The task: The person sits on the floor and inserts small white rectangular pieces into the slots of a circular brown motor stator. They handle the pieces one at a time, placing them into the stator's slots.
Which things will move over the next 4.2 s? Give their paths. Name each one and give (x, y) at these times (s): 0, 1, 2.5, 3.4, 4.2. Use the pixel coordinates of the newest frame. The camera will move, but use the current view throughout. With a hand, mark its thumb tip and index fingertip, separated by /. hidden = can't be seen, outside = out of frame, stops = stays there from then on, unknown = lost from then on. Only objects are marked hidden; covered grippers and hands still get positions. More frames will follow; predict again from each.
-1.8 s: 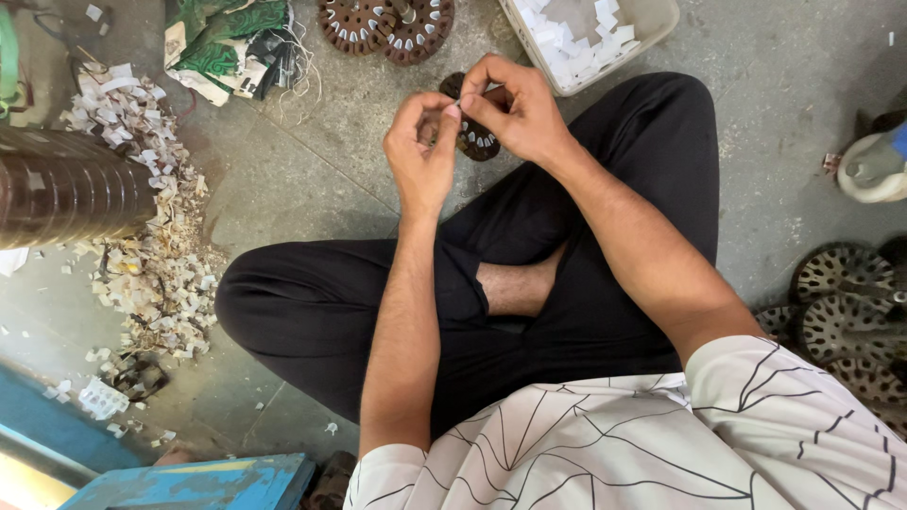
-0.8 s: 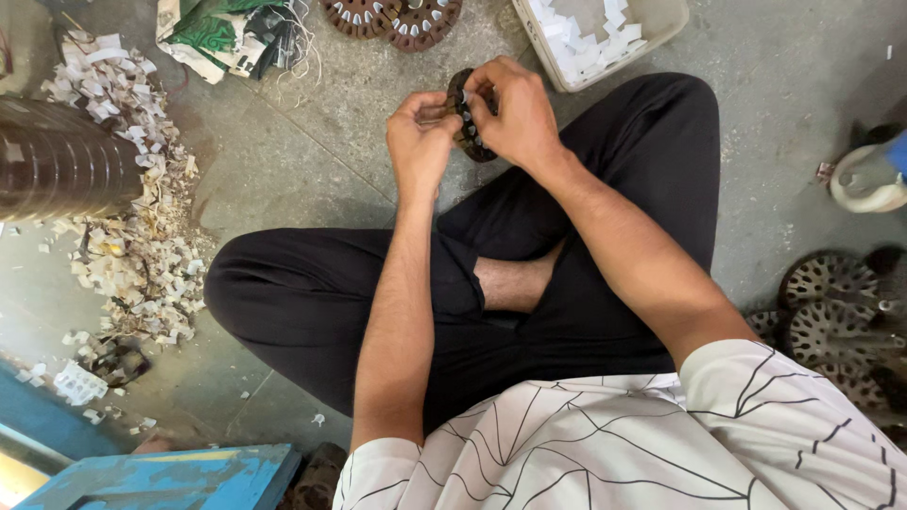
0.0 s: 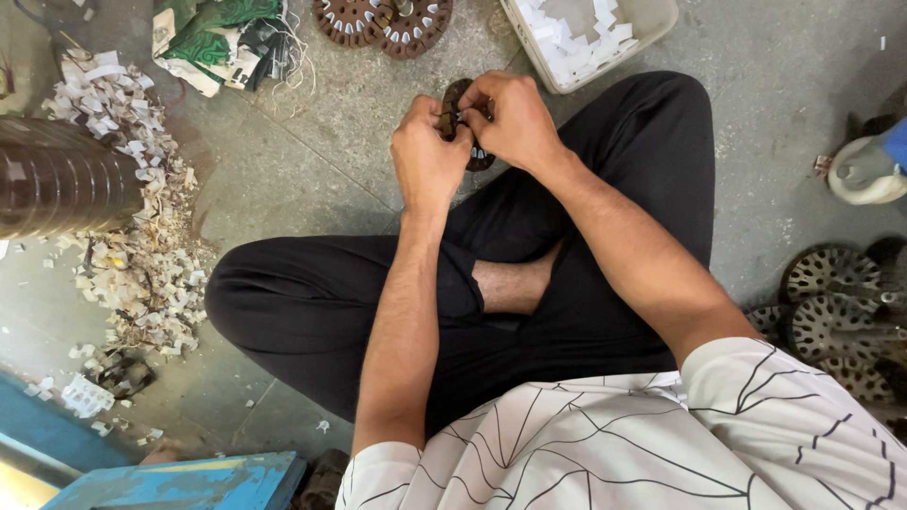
left hand: (461, 124)/(444, 109) (443, 119)/(442, 112) (441, 128)/(442, 106) (494, 124)/(490, 103) (459, 104)/(454, 100)
right hand: (476, 115)/(468, 105) (464, 120)/(468, 108) (476, 122)/(480, 113) (495, 51)/(466, 78) (472, 100)/(478, 93)

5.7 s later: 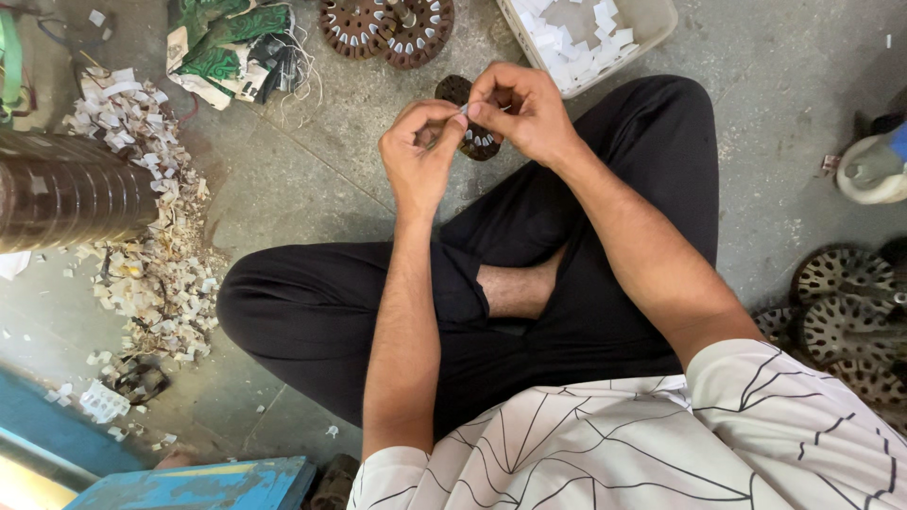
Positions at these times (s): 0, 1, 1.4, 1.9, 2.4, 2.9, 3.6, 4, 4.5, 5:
small white insulation piece: hidden hidden hidden hidden hidden hidden (455, 108) (462, 100) (462, 117) (469, 89)
left hand: (460, 117)/(456, 110) (450, 117)/(447, 109) (452, 117)/(447, 114) (450, 120)/(446, 110) (451, 119)/(447, 110) (473, 125)/(461, 98) (448, 112)/(448, 94) (459, 109)/(454, 101) (454, 122)/(453, 120) (455, 121)/(430, 88)
right hand: (471, 111)/(475, 108) (470, 104)/(472, 92) (469, 111)/(466, 102) (465, 119)/(466, 102) (473, 117)/(470, 107) (491, 61)/(469, 75) (467, 124)/(463, 110) (469, 92)/(472, 92) (467, 116)/(474, 112) (475, 98)/(473, 78)

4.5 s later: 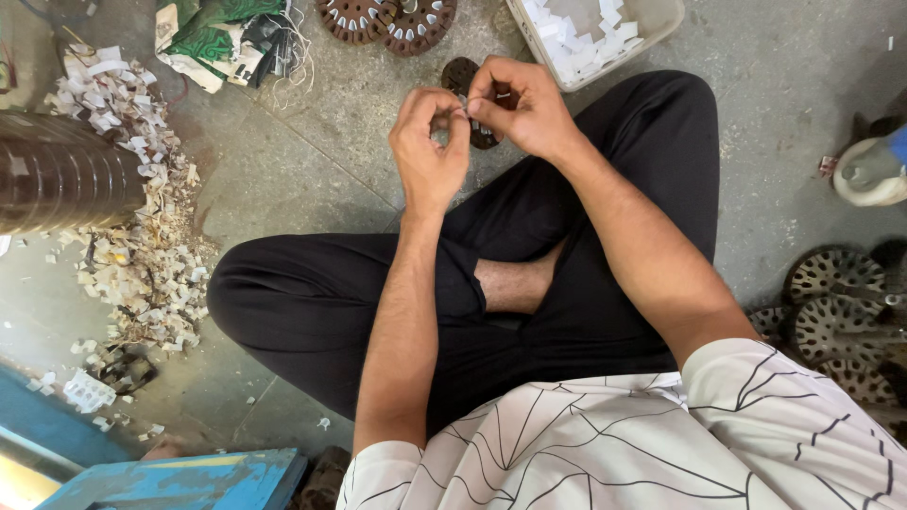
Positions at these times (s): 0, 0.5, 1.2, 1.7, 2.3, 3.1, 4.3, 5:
small white insulation piece: (465, 106) (473, 77) (464, 96) (463, 96) (463, 97) hidden hidden hidden
left hand: (457, 111)/(456, 109) (458, 110)/(433, 75) (455, 107)/(450, 92) (444, 104)/(443, 97) (445, 107)/(439, 91) (445, 123)/(441, 97) (461, 95)/(448, 79) (457, 90)/(455, 71)
right hand: (470, 105)/(477, 101) (478, 86)/(477, 66) (471, 95)/(471, 86) (471, 100)/(464, 90) (475, 98)/(473, 84) (479, 94)/(478, 87) (585, 16)/(582, 4) (488, 83)/(479, 72)

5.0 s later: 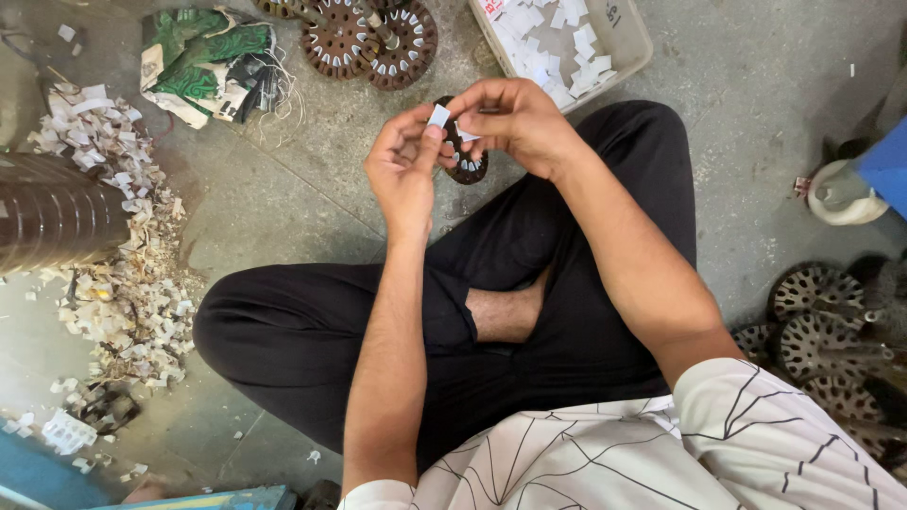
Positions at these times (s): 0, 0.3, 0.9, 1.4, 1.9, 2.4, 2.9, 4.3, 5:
small white insulation piece: (439, 116) (435, 124) (438, 122) (437, 142) (453, 120) (449, 127) (445, 134) hidden hidden
left hand: (434, 128)/(430, 111) (430, 128)/(429, 121) (436, 129)/(434, 122) (434, 142)/(431, 145) (438, 134)/(421, 118) (439, 144)/(432, 127) (440, 148)/(424, 125) (434, 135)/(432, 117) (459, 151)/(452, 139)
right hand: (462, 122)/(453, 111) (448, 125)/(447, 119) (444, 122)/(448, 118) (444, 141)/(445, 133) (462, 124)/(458, 108) (456, 135)/(451, 126) (456, 137)/(458, 127) (459, 144)/(444, 104) (472, 163)/(414, 97)

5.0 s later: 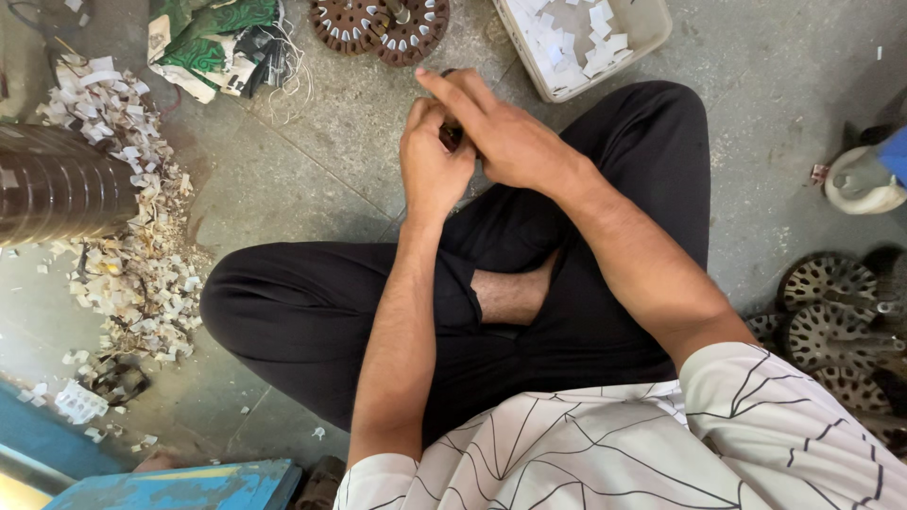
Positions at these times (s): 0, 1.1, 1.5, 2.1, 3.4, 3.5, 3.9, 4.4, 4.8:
left hand: (467, 131)/(461, 118) (445, 104)/(443, 99) (445, 105)/(448, 102) (448, 105)/(445, 99) (471, 144)/(438, 112) (462, 141)/(438, 115) (438, 120)/(434, 107) (434, 123)/(435, 107) (442, 138)/(436, 110)
right hand: (481, 144)/(423, 72) (453, 108)/(457, 95) (453, 105)/(457, 97) (461, 101)/(464, 96) (464, 106)/(459, 92) (467, 109)/(460, 98) (461, 120)/(458, 109) stops

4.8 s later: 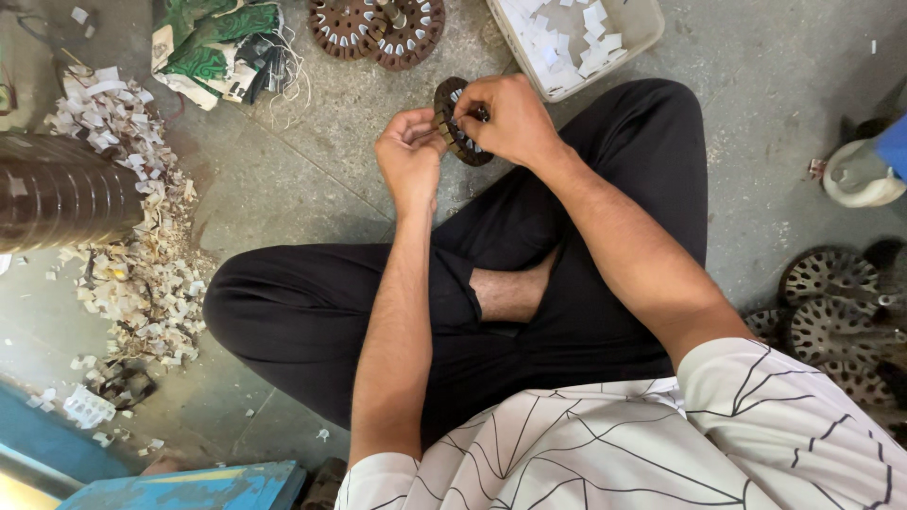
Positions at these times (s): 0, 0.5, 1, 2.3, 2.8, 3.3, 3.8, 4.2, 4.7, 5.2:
small white insulation piece: hidden hidden hidden (443, 98) (453, 106) (449, 114) (457, 101) (451, 111) stops
left hand: (439, 139)/(433, 111) (445, 137)/(435, 111) (454, 121)/(444, 99) (440, 102)/(437, 97) (448, 113)/(446, 112) (449, 121)/(442, 121) (451, 118)/(446, 105) (448, 125)/(434, 110) (440, 125)/(433, 109) (437, 133)/(432, 110)
right hand: (463, 122)/(461, 113) (466, 120)/(465, 113) (462, 82)/(461, 78) (452, 102)/(453, 97) (455, 105)/(460, 105) (453, 115)/(452, 102) (467, 105)/(462, 88) (462, 110)/(456, 100) (461, 120)/(458, 104) (462, 118)/(460, 109)

